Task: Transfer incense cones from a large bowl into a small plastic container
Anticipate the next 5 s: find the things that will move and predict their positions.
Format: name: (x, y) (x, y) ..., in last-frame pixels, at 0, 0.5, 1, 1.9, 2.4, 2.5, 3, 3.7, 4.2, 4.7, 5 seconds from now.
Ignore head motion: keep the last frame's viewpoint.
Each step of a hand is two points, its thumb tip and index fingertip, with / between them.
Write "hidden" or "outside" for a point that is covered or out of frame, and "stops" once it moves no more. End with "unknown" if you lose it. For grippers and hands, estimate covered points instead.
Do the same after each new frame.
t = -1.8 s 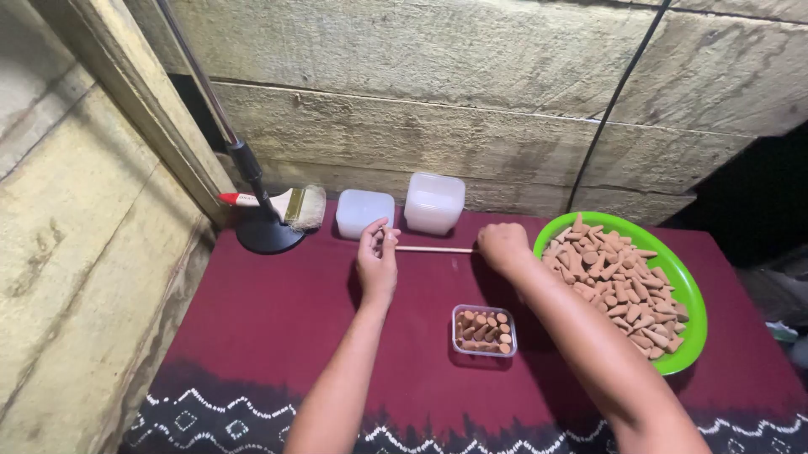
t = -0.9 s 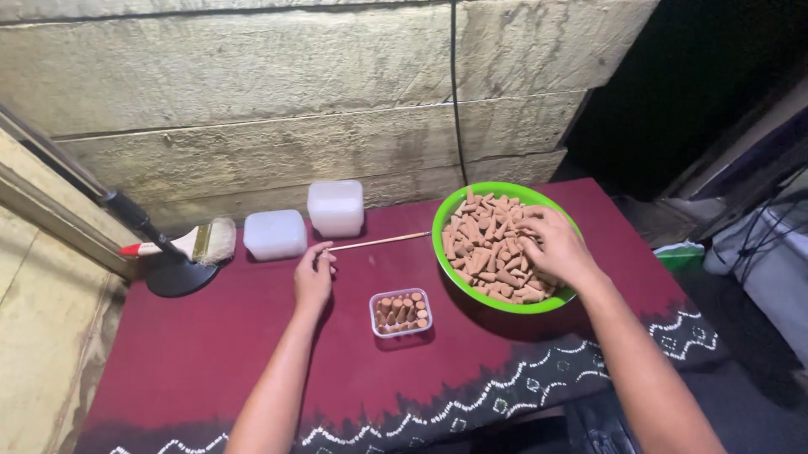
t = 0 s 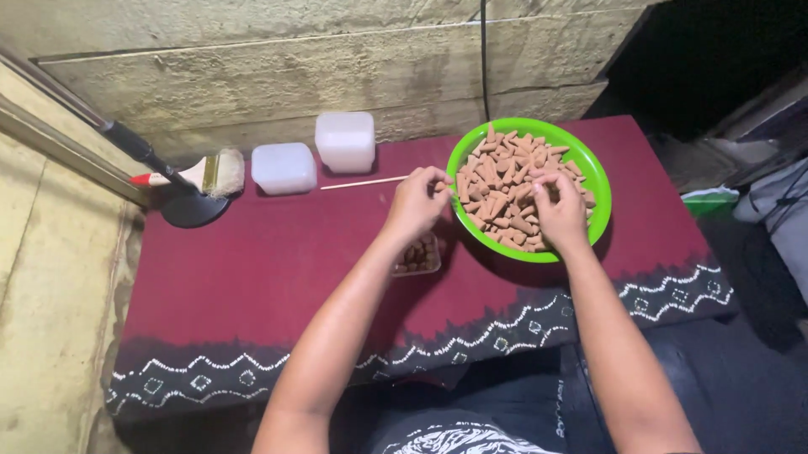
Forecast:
brown incense cone: (441, 188) (489, 190) (511, 178) (488, 161) (490, 166) (492, 166) (489, 166) (486, 164) (478, 167) stops
left hand: (450, 193)/(451, 182) (501, 198)/(503, 178) (520, 186)/(523, 165) (486, 169)/(483, 148) (491, 174)/(490, 152) (493, 175)/(493, 152) (491, 174)/(490, 151) (481, 178)/(482, 155) stops
right hand: (537, 187)/(536, 184) (563, 175)/(561, 170) (553, 179)/(556, 167) (516, 167)/(510, 155) (580, 186)/(590, 159) (562, 202)/(572, 174) (508, 195)/(500, 173) (545, 154)/(537, 140) (493, 179)/(496, 169) (549, 175)/(548, 157) (541, 162)/(538, 147)

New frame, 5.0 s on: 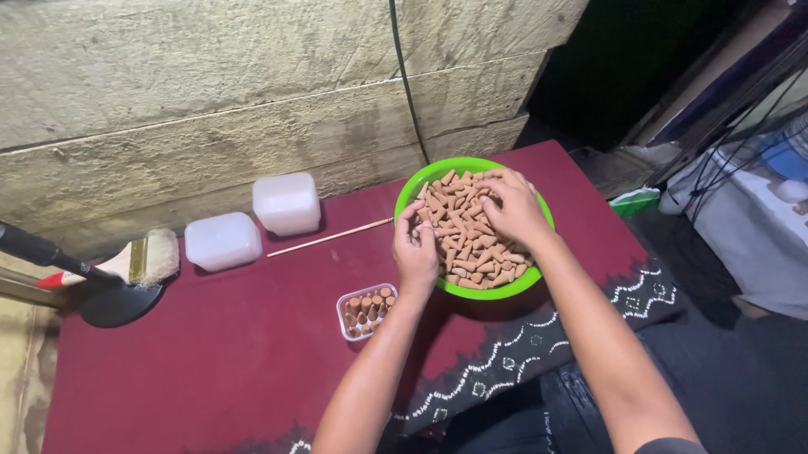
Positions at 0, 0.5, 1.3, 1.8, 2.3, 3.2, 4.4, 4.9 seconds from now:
brown incense cone: (424, 216) (426, 216) (426, 215) (465, 217) (482, 230) (491, 233) stops
left hand: (424, 226)/(420, 204) (428, 230)/(424, 207) (425, 223)/(421, 200) (464, 227)/(463, 204) (482, 234)/(486, 213) (483, 237)/(489, 217) stops
right hand: (483, 201)/(477, 189) (462, 204)/(456, 199) (454, 205)/(459, 194) (503, 232)/(501, 218) (499, 236)/(500, 213) (493, 238)/(495, 216) stops

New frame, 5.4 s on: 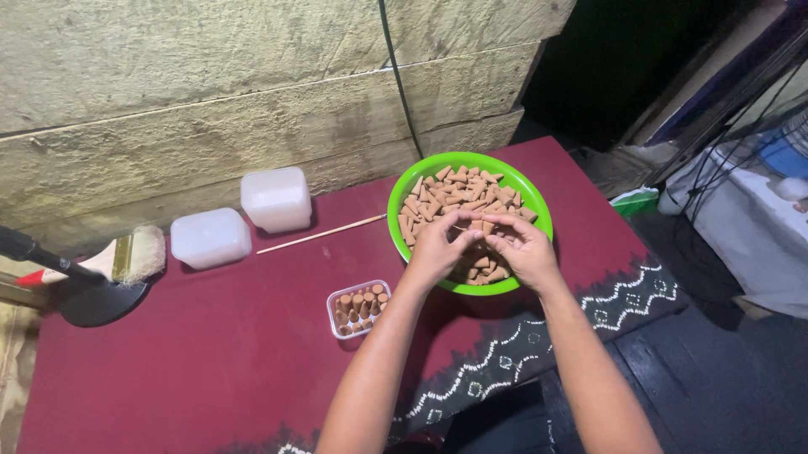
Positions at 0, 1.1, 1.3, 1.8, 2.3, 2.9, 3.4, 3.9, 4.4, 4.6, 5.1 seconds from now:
brown incense cone: (486, 230) (485, 231) (485, 231) (485, 232) (485, 232) (486, 233) (380, 258) (314, 285) hidden hidden hidden
left hand: (482, 235)/(482, 215) (480, 233)/(478, 218) (479, 234)/(477, 220) (479, 234)/(476, 219) (477, 234)/(476, 219) (479, 236)/(477, 221) (380, 259)/(376, 250) (313, 284)/(314, 270) (353, 305)/(358, 290) (351, 305)/(351, 293) (343, 321)/(333, 314)
right hand: (487, 236)/(487, 213) (488, 236)/(487, 215) (490, 235)/(487, 217) (491, 234)/(488, 217) (491, 235)/(488, 218) (492, 236)/(490, 220) (500, 232)/(508, 217) stops

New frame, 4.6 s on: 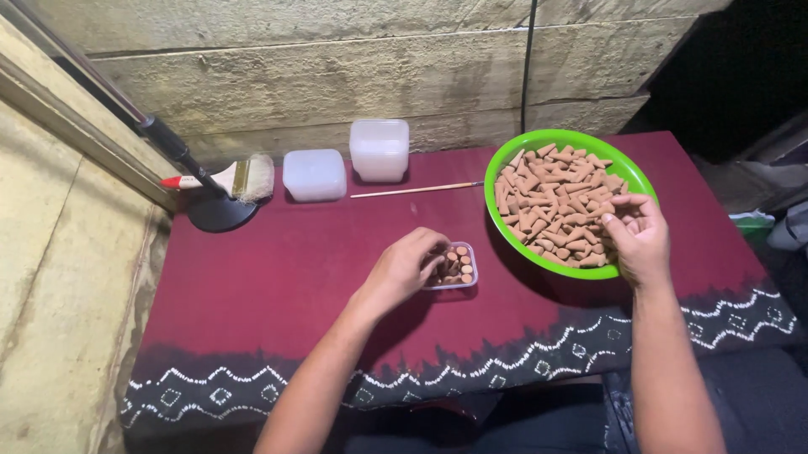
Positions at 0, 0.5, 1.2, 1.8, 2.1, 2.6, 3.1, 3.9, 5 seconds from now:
left hand: (442, 260)/(445, 248) (429, 274)/(421, 265) (425, 277)/(429, 268) (428, 277)/(431, 265) (427, 273)/(430, 265) (415, 271)/(432, 264) (420, 270)/(429, 270) (463, 243)/(444, 255) (539, 178)/(546, 162)
right hand: (605, 217)/(616, 203) (602, 219)/(612, 207) (602, 220)/(613, 207) (602, 219)/(611, 207) (600, 219)/(610, 206) (599, 219)/(611, 207) (600, 220)/(611, 207) (601, 223)/(612, 207) (578, 221)/(601, 185)

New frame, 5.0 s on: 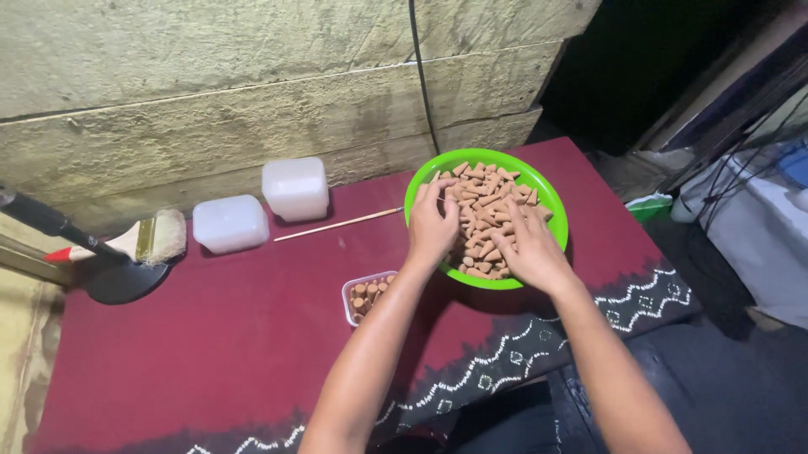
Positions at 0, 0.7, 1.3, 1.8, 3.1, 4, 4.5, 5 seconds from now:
brown incense cone: hidden hidden hidden (498, 196) (482, 214) stops
left hand: (450, 198)/(453, 182) (445, 200)/(448, 182) (447, 200)/(450, 181) (450, 200)/(454, 181) (468, 211)/(477, 193) stops
right hand: (492, 234)/(507, 197) (475, 189)/(458, 179) (476, 198)/(477, 189) (503, 190)/(489, 183) (493, 213)/(490, 202) (485, 217)/(485, 199) stops

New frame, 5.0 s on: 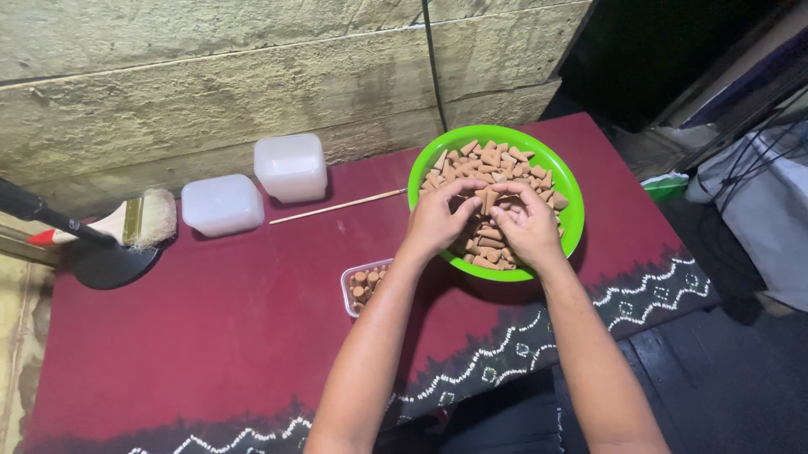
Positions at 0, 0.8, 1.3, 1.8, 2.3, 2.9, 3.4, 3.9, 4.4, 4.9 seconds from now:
thin wooden paintbrush: (337, 207) (337, 207) (339, 207) (321, 181) (406, 178) (409, 186) (404, 184) (405, 183) (404, 191) (401, 190)
brown incense cone: (490, 199) (396, 174) (277, 206) (296, 214) (313, 213) stops
left hand: (479, 200)/(485, 182) (394, 174)/(396, 156) (276, 211)/(274, 195) (296, 224)/(293, 197) (318, 227)/(309, 199) (322, 230)/(311, 199) (322, 229)/(313, 201) (316, 224)/(311, 198) (312, 223)/(322, 203) (314, 227)/(319, 201)
right hand: (493, 208)/(494, 184) (508, 197)/(501, 192) (377, 194)/(378, 197) (368, 207)/(366, 197) (349, 202)/(335, 200) (352, 195)/(339, 193) (349, 203)/(334, 203) (350, 210)/(336, 211) (349, 202)/(335, 202) (347, 215)/(332, 216)

